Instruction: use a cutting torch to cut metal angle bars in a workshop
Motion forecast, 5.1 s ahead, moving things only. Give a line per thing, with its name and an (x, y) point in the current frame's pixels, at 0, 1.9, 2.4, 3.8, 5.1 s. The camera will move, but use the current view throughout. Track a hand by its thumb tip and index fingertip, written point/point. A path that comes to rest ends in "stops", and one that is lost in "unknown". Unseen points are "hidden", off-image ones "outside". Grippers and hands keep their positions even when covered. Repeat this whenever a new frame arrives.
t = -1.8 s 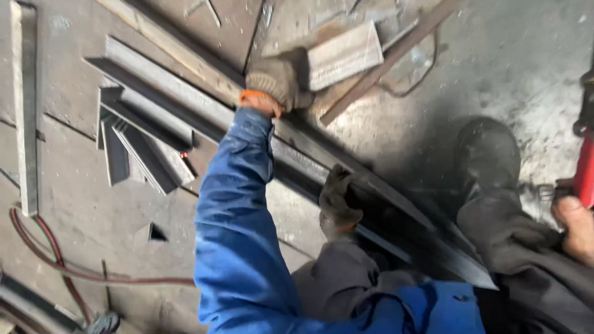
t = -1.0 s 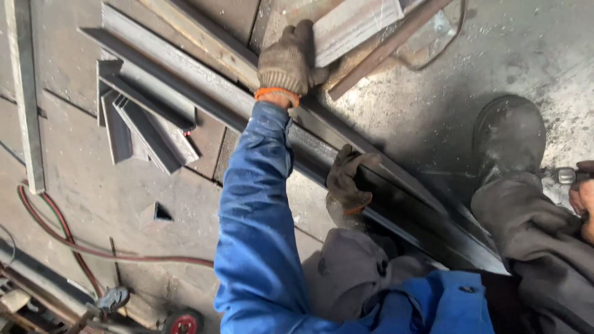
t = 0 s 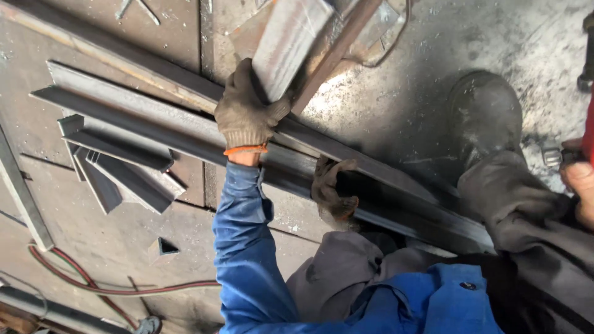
cutting torch with red handle: (588, 93) (562, 87) (554, 147) (521, 96) (483, 110)
short grey steel angle bar: (290, 42) (333, 35) (314, 57) stops
rusty flat metal square tool: (339, 48) (339, 48) (339, 48) (378, 57) (378, 49)
left hand: (296, 88)/(252, 58) (359, 77)/(309, 37) (413, 46)/(396, 49) (338, 8)/(356, 17) (339, 18)/(355, 22)
right hand: (576, 175)/(571, 175) (554, 167)/(540, 176) (558, 164)/(554, 159) (521, 176)/(527, 164) (514, 188)/(519, 174)

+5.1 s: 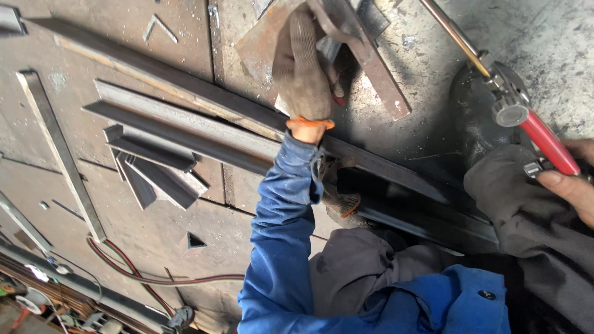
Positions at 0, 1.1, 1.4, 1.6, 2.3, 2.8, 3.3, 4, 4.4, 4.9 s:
rusty flat metal square tool: (360, 46) (337, 49) stops
left hand: (303, 28)/(327, 26) (482, 133)/(504, 110) (491, 134)/(493, 87) (485, 137)/(492, 98) (487, 136)/(492, 89) (489, 132)/(492, 84) (481, 134)/(497, 92) (489, 136)/(500, 85) (488, 136)/(498, 87) (489, 140)/(495, 88)
right hand: (542, 176)/(550, 160) (549, 166)/(551, 159) (548, 167)/(546, 158) (547, 169)/(547, 157) (549, 169)/(550, 154) (543, 167)/(543, 153) (547, 167)/(544, 156) stops

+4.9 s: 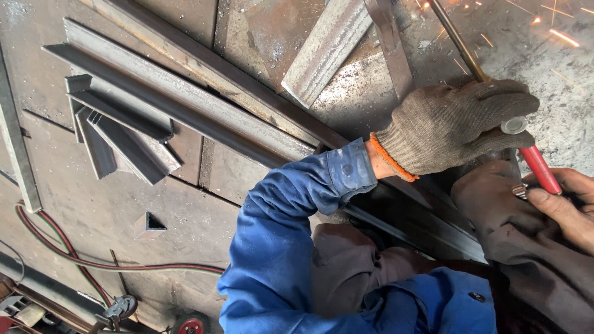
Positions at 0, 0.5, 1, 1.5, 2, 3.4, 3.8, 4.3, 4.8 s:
cutting torch with red handle: (512, 121) (514, 122) (513, 121) (513, 122) (514, 123) (515, 128) (517, 129) stops
left hand: (517, 151)/(533, 102) (519, 151)/(535, 106) (518, 149)/(532, 104) (516, 147)/(531, 105) (516, 150)/(526, 109) (521, 155)/(525, 113) (525, 154)/(525, 117) stops
right hand: (533, 194)/(530, 183) (536, 195)/(533, 185) (535, 195)/(530, 184) (535, 196)/(532, 185) (536, 197)/(534, 187) (538, 200)/(533, 192) (539, 202)/(537, 191) stops

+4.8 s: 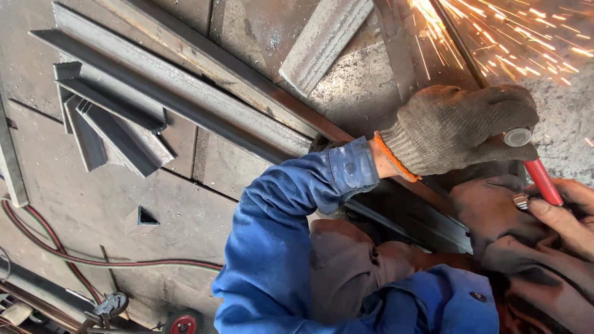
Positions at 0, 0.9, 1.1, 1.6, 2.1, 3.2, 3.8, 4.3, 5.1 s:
left hand: (528, 156)/(529, 118) (525, 157)/(523, 121) (522, 157)/(525, 119) (524, 156)/(524, 120) (504, 150)/(515, 111) (496, 151)/(510, 110) (519, 157)/(528, 116) unknown
right hand: (534, 205)/(531, 194) (535, 204)/(530, 189) (537, 206)/(533, 194) (537, 208)/(534, 195) (539, 207)/(535, 198) (538, 209)/(532, 196) (535, 212)/(524, 203) (516, 258)/(534, 204) (539, 215)/(528, 205)

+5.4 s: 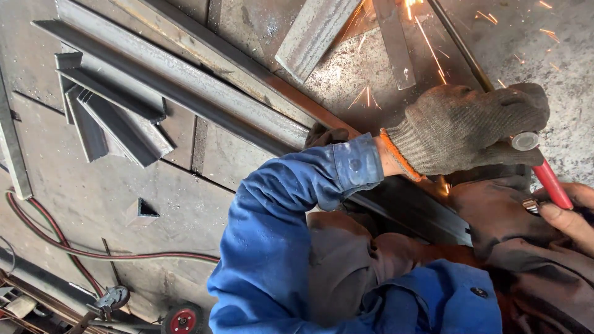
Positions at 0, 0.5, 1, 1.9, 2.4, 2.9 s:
right hand: (551, 221)/(540, 204) (546, 217)/(534, 202) (544, 208)/(536, 198) (547, 209)/(537, 200) (548, 215)/(534, 199) (548, 217)/(534, 206)

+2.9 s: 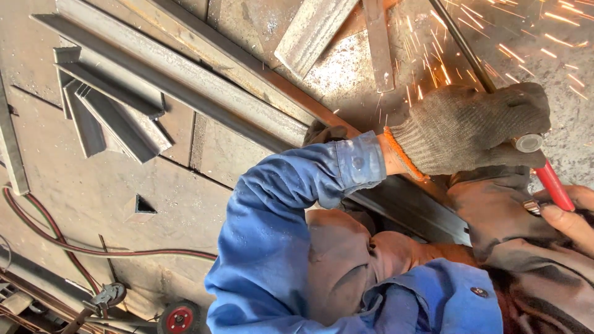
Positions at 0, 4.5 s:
short grey steel angle bar: (319, 20) (261, 85)
left hand: (544, 165)/(543, 126) (234, 140)/(210, 120)

